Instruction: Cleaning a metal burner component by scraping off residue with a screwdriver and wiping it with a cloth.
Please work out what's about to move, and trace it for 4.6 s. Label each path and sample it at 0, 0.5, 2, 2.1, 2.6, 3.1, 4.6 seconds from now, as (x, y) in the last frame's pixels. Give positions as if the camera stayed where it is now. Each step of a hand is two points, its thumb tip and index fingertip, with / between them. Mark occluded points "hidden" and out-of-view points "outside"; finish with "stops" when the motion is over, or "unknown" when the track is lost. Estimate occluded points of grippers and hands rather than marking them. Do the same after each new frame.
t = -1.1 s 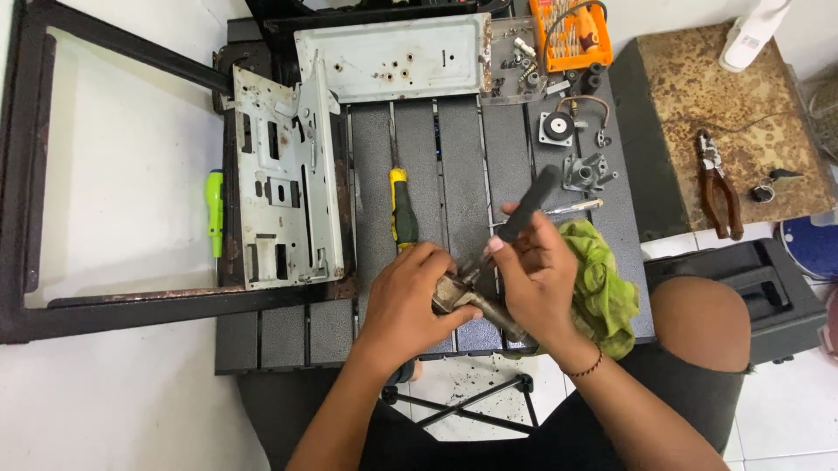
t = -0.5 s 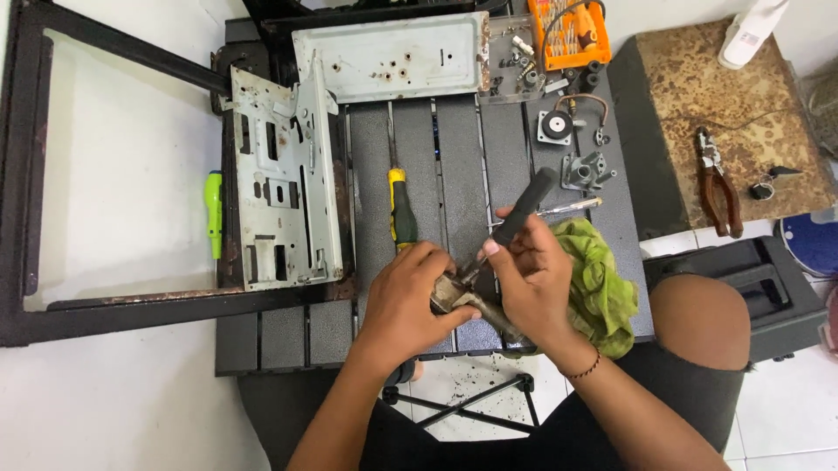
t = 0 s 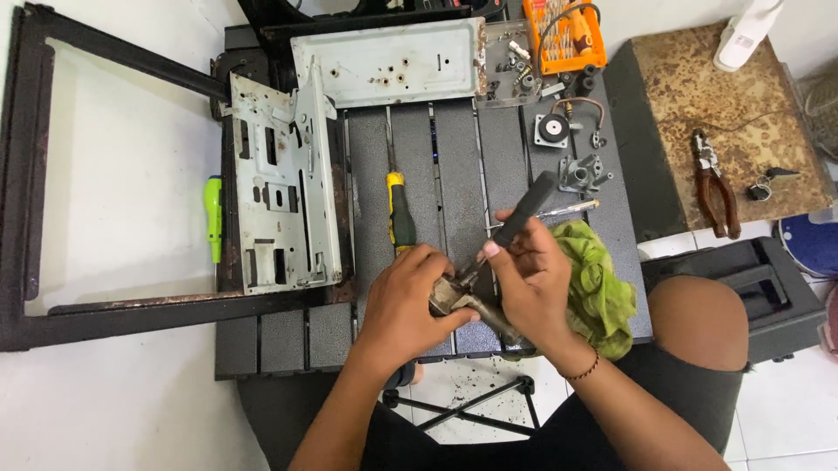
black-handled screwdriver: (513, 226) (516, 226) (532, 235) (517, 234) (510, 233) (536, 246) (547, 243)
right hand: (490, 244)/(500, 214) (487, 245)/(501, 218) (502, 250)/(514, 226) (487, 253)/(499, 227) (481, 259)/(490, 232) (500, 266)/(512, 241) (513, 257)/(525, 237)

